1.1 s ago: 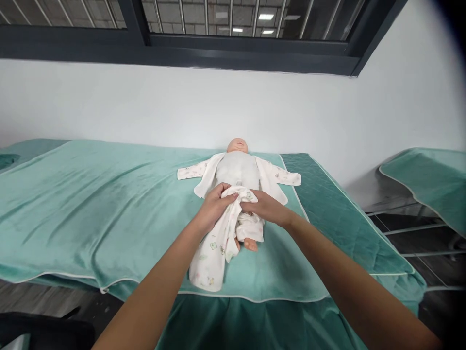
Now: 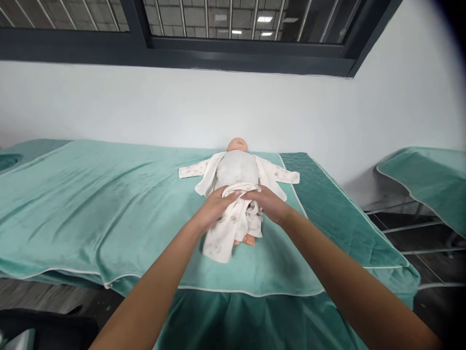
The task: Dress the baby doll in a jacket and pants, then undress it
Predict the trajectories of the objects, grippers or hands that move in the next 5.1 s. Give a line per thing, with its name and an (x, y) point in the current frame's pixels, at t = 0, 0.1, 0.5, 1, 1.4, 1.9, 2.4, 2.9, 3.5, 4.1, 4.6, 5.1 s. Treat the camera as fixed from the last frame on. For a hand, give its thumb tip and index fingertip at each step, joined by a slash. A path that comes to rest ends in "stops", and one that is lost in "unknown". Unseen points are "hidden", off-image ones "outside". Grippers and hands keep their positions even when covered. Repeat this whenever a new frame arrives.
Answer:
white patterned baby pants: (234, 216) (238, 219) (236, 219) (247, 231) (247, 241) (241, 246) (233, 237) (230, 223) (231, 224) (229, 219) (228, 228) (228, 228)
left hand: (242, 194)/(245, 190) (247, 203)/(247, 196) (235, 190)/(239, 190) (238, 215)/(241, 212) (234, 248)/(235, 236) (225, 241)/(227, 234) (217, 218)/(220, 218) (214, 199)/(219, 195) (223, 226)/(221, 237) (214, 207)/(213, 214) (216, 246)/(215, 236) (225, 251)/(221, 239)
right hand: (240, 197)/(235, 192) (243, 194)/(236, 189) (239, 208)/(233, 199) (238, 212)/(237, 210) (241, 221)/(236, 216) (237, 224)/(236, 221) (235, 220)/(232, 218) (235, 205)/(237, 208) (236, 203)/(235, 205) (237, 200)/(234, 201) (233, 215)/(229, 208) (234, 220)/(234, 217)

